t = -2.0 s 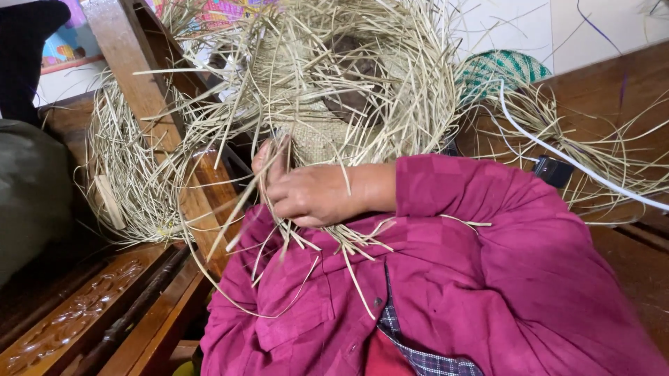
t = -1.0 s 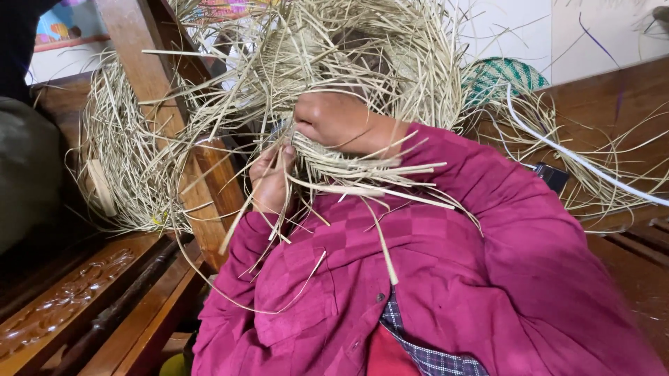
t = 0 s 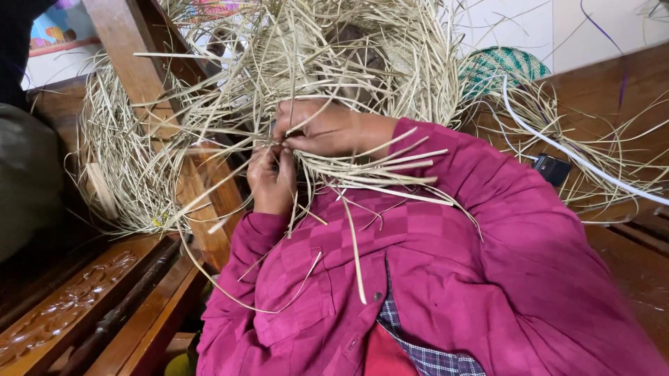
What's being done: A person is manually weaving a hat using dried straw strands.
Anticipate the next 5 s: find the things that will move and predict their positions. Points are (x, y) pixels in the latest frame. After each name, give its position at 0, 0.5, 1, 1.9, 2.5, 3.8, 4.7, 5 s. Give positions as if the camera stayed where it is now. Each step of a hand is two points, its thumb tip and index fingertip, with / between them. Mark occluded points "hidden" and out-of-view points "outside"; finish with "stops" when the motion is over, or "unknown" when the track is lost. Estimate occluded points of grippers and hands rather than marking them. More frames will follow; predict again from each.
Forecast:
left hand: (286, 148)/(289, 152) (290, 142)/(290, 140) (293, 139)/(289, 141) (287, 139)/(288, 140) (289, 144)/(292, 145) (281, 140)/(278, 132) (269, 136)/(273, 130) (287, 132)/(293, 132)
right hand: (286, 143)/(280, 141) (296, 151)/(294, 146) (296, 134)/(294, 133) (290, 136)/(286, 137) (304, 141)/(291, 139) (289, 130)/(285, 127) (285, 130)/(280, 128) (294, 120)/(291, 117)

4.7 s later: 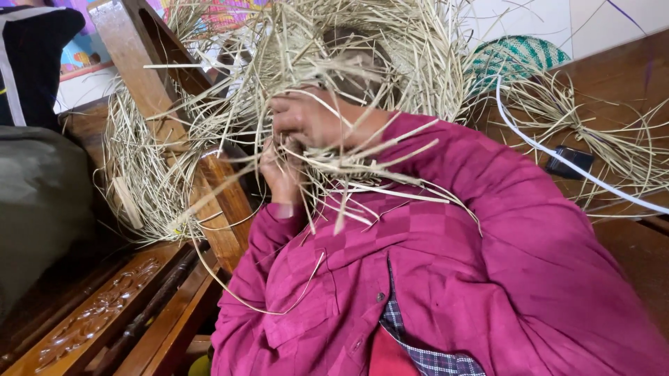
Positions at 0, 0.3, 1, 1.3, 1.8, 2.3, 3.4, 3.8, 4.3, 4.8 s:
left hand: (275, 143)/(279, 136) (289, 138)/(295, 137) (295, 139)/(283, 137) (285, 138)/(283, 138) (278, 139)/(285, 134) (279, 137)/(282, 129) (283, 131)/(290, 135) (293, 134)/(292, 140) (297, 135)/(296, 141) (289, 140)/(292, 148)
right hand: (287, 137)/(282, 135) (294, 126)/(291, 123) (297, 129)/(293, 125) (294, 131)/(284, 120) (297, 136)/(291, 126) (310, 147)/(305, 141) (321, 152)/(337, 152) (305, 141)/(302, 135) (300, 136)/(287, 127) (304, 195)/(286, 186)

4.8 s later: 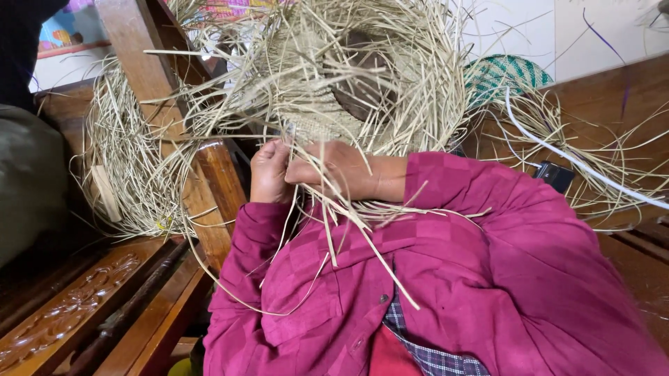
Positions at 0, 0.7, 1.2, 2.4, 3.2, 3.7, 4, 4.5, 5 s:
left hand: (290, 136)/(292, 144) (291, 140)/(294, 145) (289, 140)/(292, 148) (284, 143)/(291, 144) (288, 130)/(290, 137) (288, 127)/(291, 134) (289, 129)/(292, 134) (292, 130)/(290, 131) (297, 129)/(296, 130)
right hand: (307, 191)/(286, 181) (316, 134)/(301, 126) (298, 140)/(288, 135) (299, 154)/(302, 142) (292, 128)/(289, 125) (294, 131)/(281, 128) (302, 147)/(294, 136) (293, 125)/(294, 121) (297, 125)/(293, 122)

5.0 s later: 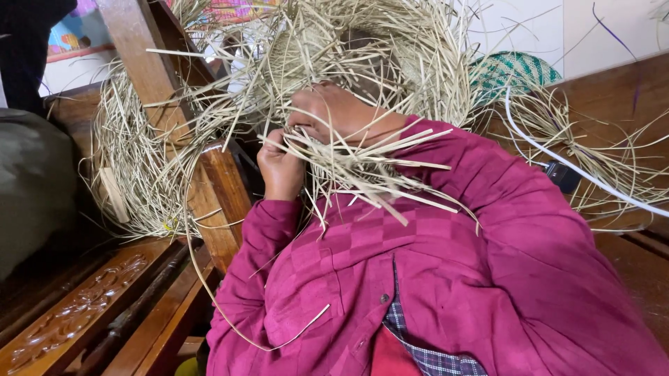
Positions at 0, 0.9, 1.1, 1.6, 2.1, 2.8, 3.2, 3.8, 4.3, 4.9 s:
left hand: (302, 132)/(301, 133) (298, 134)/(298, 132) (297, 133)/(300, 131) (297, 134)/(299, 132) (296, 134)/(298, 133) (310, 127)/(301, 125) (305, 127)/(290, 124) (296, 133)/(287, 137) (289, 133)/(288, 136) (241, 123)/(254, 115)
right hand: (302, 129)/(299, 125) (301, 132)/(294, 124) (305, 129)/(292, 126) (302, 130)/(296, 125) (301, 132)/(293, 125) (290, 132)/(288, 129) (307, 137)/(296, 126) (332, 167)/(304, 167) (337, 166)/(307, 162) (333, 169)/(316, 177)

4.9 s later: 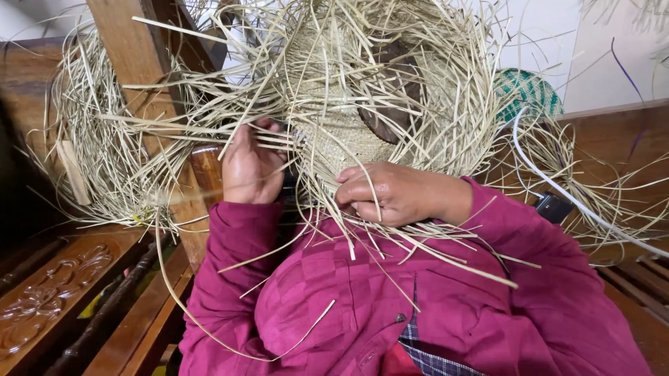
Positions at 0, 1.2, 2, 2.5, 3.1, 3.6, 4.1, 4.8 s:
left hand: (243, 125)/(260, 119) (307, 148)/(306, 150) (309, 135)/(305, 136) (308, 130)/(305, 136) (309, 138)/(307, 138) stops
right hand: (351, 202)/(331, 208) (333, 190)/(315, 191) (328, 170)/(319, 173) (333, 137)/(332, 142) (353, 122)/(334, 108) (332, 133)/(327, 131) (310, 126)/(313, 126) (318, 106)/(312, 107)

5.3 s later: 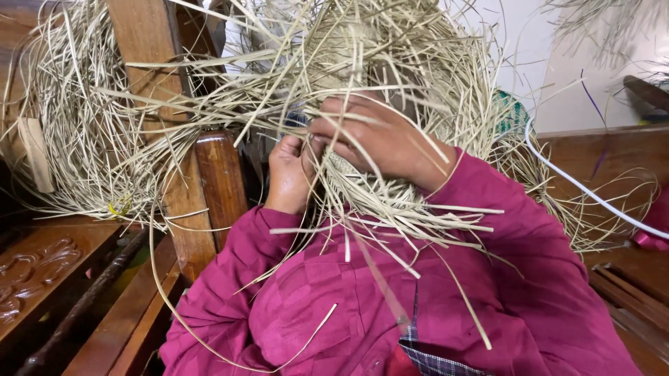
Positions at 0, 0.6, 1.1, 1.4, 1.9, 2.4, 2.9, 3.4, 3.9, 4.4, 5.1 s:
left hand: (323, 132)/(320, 133) (324, 138)/(320, 135) (324, 136)/(319, 133) (322, 137)/(322, 135) (325, 140)/(326, 147) (325, 128)/(328, 139) (316, 134)/(316, 149) (313, 156)/(316, 158) (310, 152)/(317, 157) (311, 157)/(316, 148) (313, 164)/(322, 153)
right hand: (331, 144)/(320, 138) (333, 150)/(313, 137) (335, 135)/(327, 128) (326, 148)/(316, 135) (326, 153)/(314, 142) (333, 141)/(322, 127) (332, 190)/(317, 190) (315, 214)/(295, 217) (321, 146)/(328, 135) (325, 143)/(332, 136) (316, 155)/(308, 151)

